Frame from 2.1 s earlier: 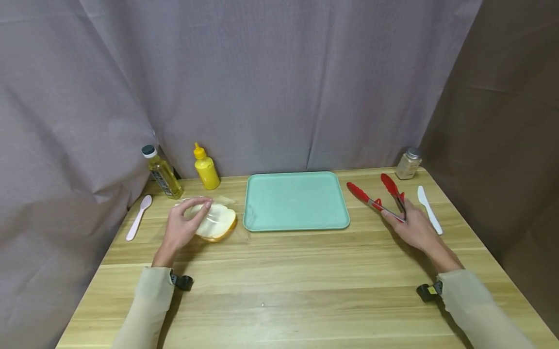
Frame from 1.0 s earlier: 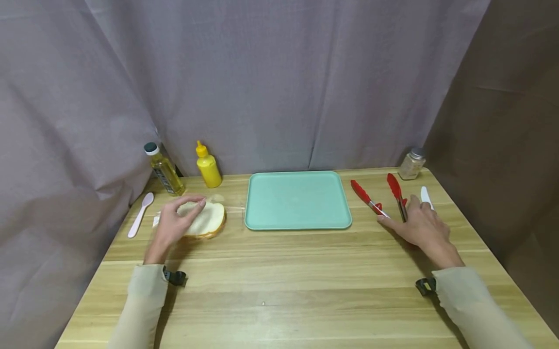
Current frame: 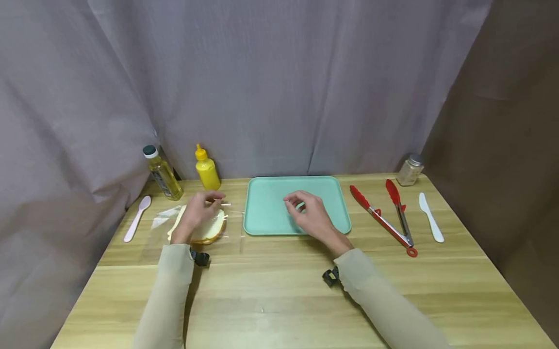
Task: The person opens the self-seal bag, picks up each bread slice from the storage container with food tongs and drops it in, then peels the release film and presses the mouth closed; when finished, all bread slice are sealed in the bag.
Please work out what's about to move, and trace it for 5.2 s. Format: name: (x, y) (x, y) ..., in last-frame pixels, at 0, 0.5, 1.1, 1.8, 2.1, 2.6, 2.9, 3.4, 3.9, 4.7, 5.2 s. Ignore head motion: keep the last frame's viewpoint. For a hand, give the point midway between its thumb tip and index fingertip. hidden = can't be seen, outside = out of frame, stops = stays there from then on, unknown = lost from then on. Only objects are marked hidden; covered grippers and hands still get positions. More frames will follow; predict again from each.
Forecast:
left hand: (233, 198) (245, 201) (245, 205) (249, 205) (249, 203) (248, 200) stops
right hand: (294, 201) (252, 203) (250, 205) (251, 205) (251, 206) (251, 201) (253, 201) (254, 200) (252, 201) (258, 200) (261, 194)

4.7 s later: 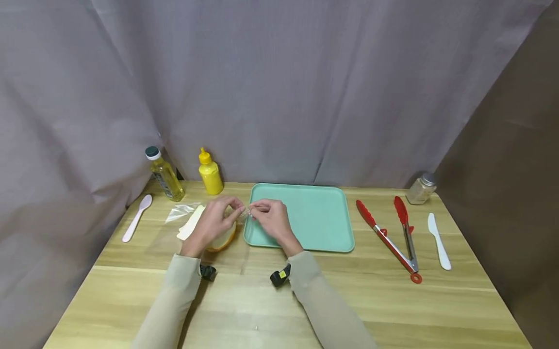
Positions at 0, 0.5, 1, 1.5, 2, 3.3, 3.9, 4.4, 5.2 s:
thin clear release film strip: hidden hidden hidden hidden hidden (264, 237) (289, 244) (315, 252) (308, 264)
left hand: (253, 209) (254, 207) (255, 208) (257, 208) (258, 209) (251, 204) (253, 209) (254, 211) (247, 194)
right hand: (259, 208) (263, 202) (259, 208) (259, 211) (258, 210) (293, 234) (325, 244) (351, 250) (349, 244)

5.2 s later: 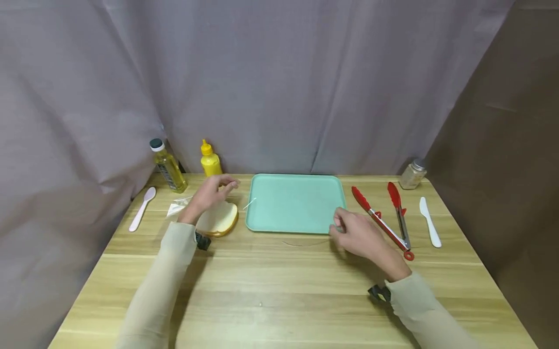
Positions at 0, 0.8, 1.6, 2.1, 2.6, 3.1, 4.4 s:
clear self-seal bag with bread slices: (215, 218) (215, 218) (211, 211) (242, 200) (298, 183) (312, 186) (314, 198)
left hand: (248, 184) (252, 194) (236, 172) (239, 159) (277, 152) (292, 149) (286, 154)
right hand: (345, 226) (245, 247) (257, 234) (296, 192) (345, 158) (360, 150) (371, 158)

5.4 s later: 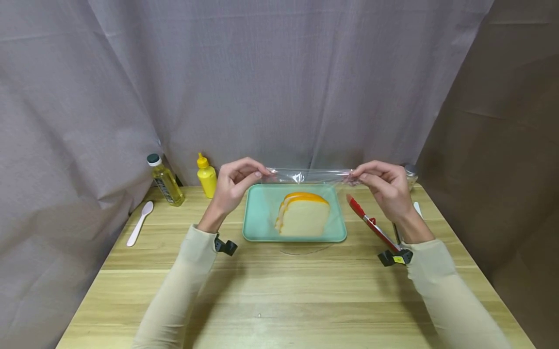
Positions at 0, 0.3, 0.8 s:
right hand: (366, 175) (362, 173) (352, 172)

